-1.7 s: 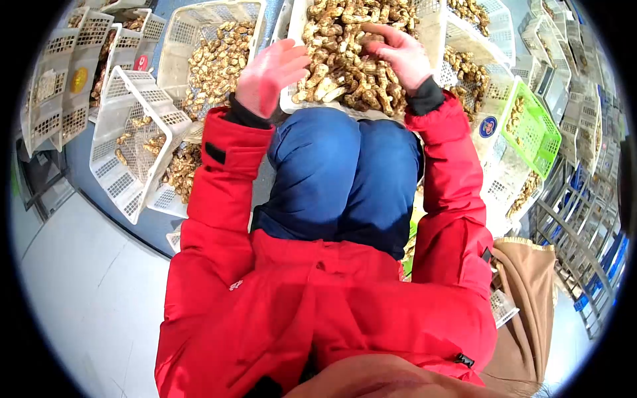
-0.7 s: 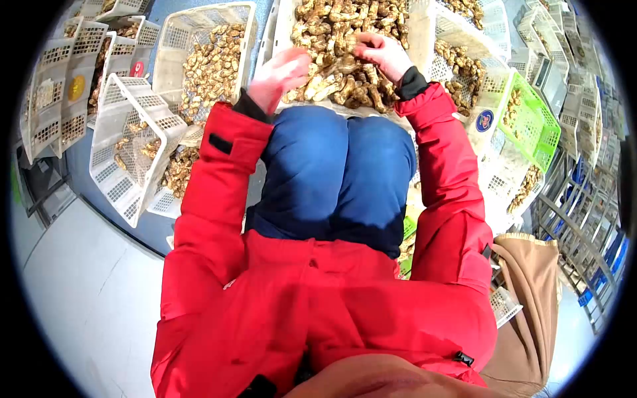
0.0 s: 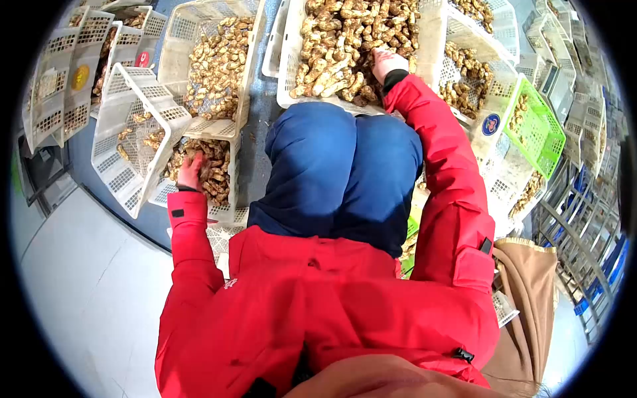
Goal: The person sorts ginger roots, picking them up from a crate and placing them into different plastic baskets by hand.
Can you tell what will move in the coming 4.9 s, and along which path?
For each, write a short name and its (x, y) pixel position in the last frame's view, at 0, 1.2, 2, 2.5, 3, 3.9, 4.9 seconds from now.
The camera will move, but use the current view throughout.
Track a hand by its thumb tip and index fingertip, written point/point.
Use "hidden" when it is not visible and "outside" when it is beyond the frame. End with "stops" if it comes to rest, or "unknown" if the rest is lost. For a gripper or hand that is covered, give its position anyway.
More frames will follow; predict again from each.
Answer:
brown ginger root: (202, 165) (208, 143) (207, 187) hidden hidden hidden hidden
stubby tan ginger root: hidden hidden (374, 75) (356, 25) (267, 47) hidden hidden
slender pale ginger root: hidden hidden hidden hidden hidden (340, 43) (293, 33)
left hand: (199, 154)/(201, 153) (210, 139)/(211, 137) (195, 178)/(197, 176) (202, 140)/(207, 129) (262, 66)/(281, 60) (246, 83)/(259, 70) (289, 85)/(283, 54)
right hand: (380, 59)/(378, 57) (376, 77)/(382, 68) (371, 81)/(372, 72) (358, 35)/(352, 25) (299, 27)/(288, 15) (357, 29)/(348, 21) (313, 32)/(301, 9)

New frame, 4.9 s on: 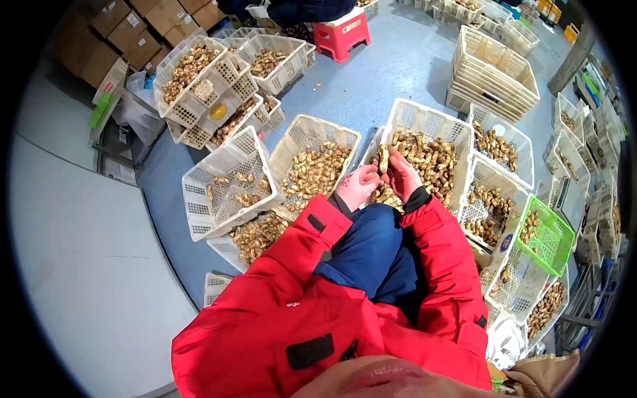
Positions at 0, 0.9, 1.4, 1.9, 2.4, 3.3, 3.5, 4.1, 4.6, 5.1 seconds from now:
slender pale ginger root: (383, 159) (468, 233) hidden hidden hidden hidden hidden hidden hidden hidden
brown ginger root: hidden hidden (416, 196) (383, 176) (296, 225) hidden hidden hidden hidden hidden
ginger root with white broken end: hidden hidden hidden hidden hidden (341, 165) (328, 151) (312, 151) (322, 158) (329, 162)
left hand: (376, 185)/(375, 169) (353, 183)/(354, 181) (356, 184)/(359, 184) (382, 179)/(384, 179) (300, 218)/(296, 222) (335, 181)/(339, 180) (326, 165)/(331, 165) (311, 164)/(319, 167) (320, 167)/(319, 174) (327, 171)/(333, 174)
right hand: (393, 159)/(388, 148) (476, 234)/(477, 229) (415, 202)/(416, 195) (395, 172)/(390, 167) (401, 197)/(408, 197) (366, 165)/(365, 154) (385, 151)/(382, 147) (379, 158)/(375, 154) stops

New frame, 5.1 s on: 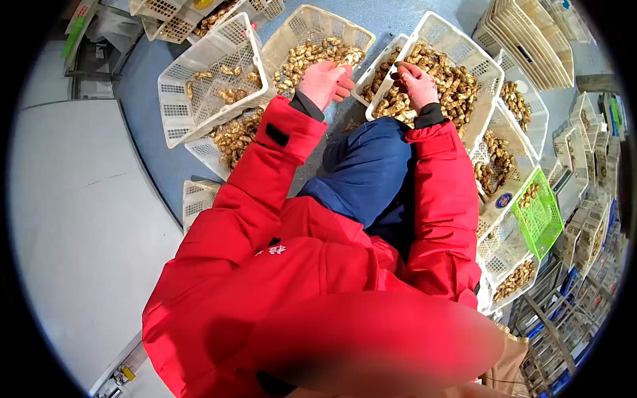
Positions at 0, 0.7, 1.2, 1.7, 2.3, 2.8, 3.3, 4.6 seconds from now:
ginger root with white broken end: (347, 58) (376, 69) (368, 60) (337, 69) (355, 73) (388, 60) (356, 58) (349, 70)
long tan ginger root: hidden hidden hidden hidden (409, 120) (417, 67) (383, 47) (215, 88)
left hand: (344, 68)/(350, 73) (375, 77)/(373, 85) (367, 79)/(370, 76) (351, 83)/(360, 80) (371, 74)/(376, 86) (403, 73)/(408, 79) (366, 71)/(366, 59) (359, 75)/(365, 76)
right hand: (401, 69)/(396, 64) (398, 69)/(382, 52) (405, 59)/(395, 52) (461, 77)/(457, 71) (418, 123)/(421, 117) (435, 67)/(440, 46) (428, 63)/(420, 55) (409, 103)/(406, 89)

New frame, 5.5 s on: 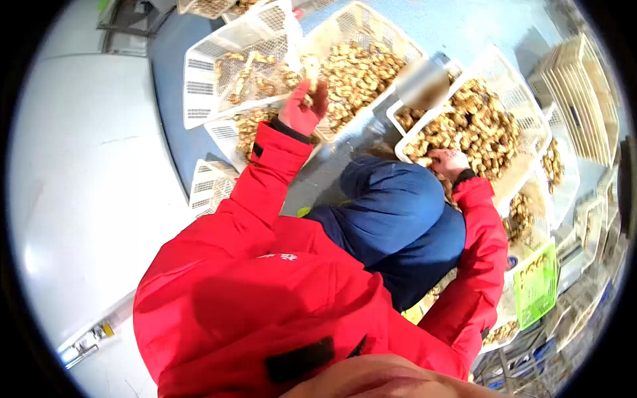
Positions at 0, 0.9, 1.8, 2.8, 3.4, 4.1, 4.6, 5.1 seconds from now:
ginger root with white broken end: (311, 70) (392, 107) (372, 118) (219, 100) (229, 118) (246, 124) (249, 118) (249, 126)
thick golden ginger root: (426, 161) (418, 114) (391, 95) (218, 93) hidden hidden hidden hidden
left hand: (304, 82)/(316, 79) (403, 123)/(411, 122) (374, 98)/(392, 111) (228, 93)/(224, 90) (235, 123)/(229, 123) (253, 127)/(246, 123) (257, 122)/(254, 121) (253, 133)/(249, 124)
right hand: (433, 164)/(430, 153) (451, 124)/(452, 106) (445, 114)/(437, 105) (502, 249)/(509, 241) (490, 235)/(491, 227) (484, 235)/(485, 228) (483, 240)/(485, 235) (480, 240)/(482, 236)

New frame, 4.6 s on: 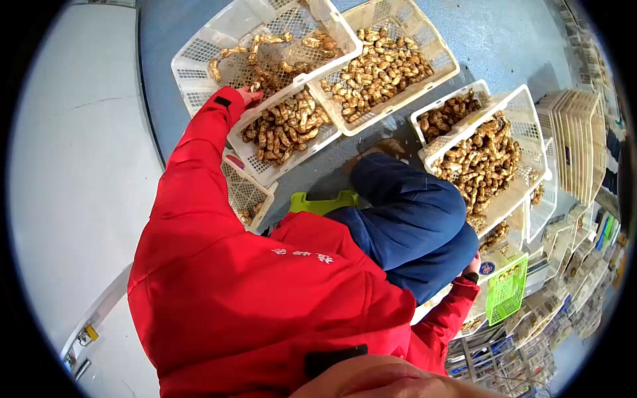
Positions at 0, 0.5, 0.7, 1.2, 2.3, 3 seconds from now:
ginger root with white broken end: (255, 89) (254, 98) (248, 90) (228, 60) (476, 144) (450, 145)
bulbous ginger root: hidden hidden hidden (493, 248) (538, 215) (504, 185)
left hand: (263, 94)/(259, 93) (258, 107)/(253, 95) (251, 109)/(246, 99) (233, 63)/(231, 65) (480, 171)/(482, 160) (447, 171)/(456, 155)
right hand: (468, 248)/(469, 243) (466, 248)/(467, 244) (465, 246)/(466, 240) (496, 248)/(497, 241) (534, 234)/(542, 208) (504, 207)/(505, 174)

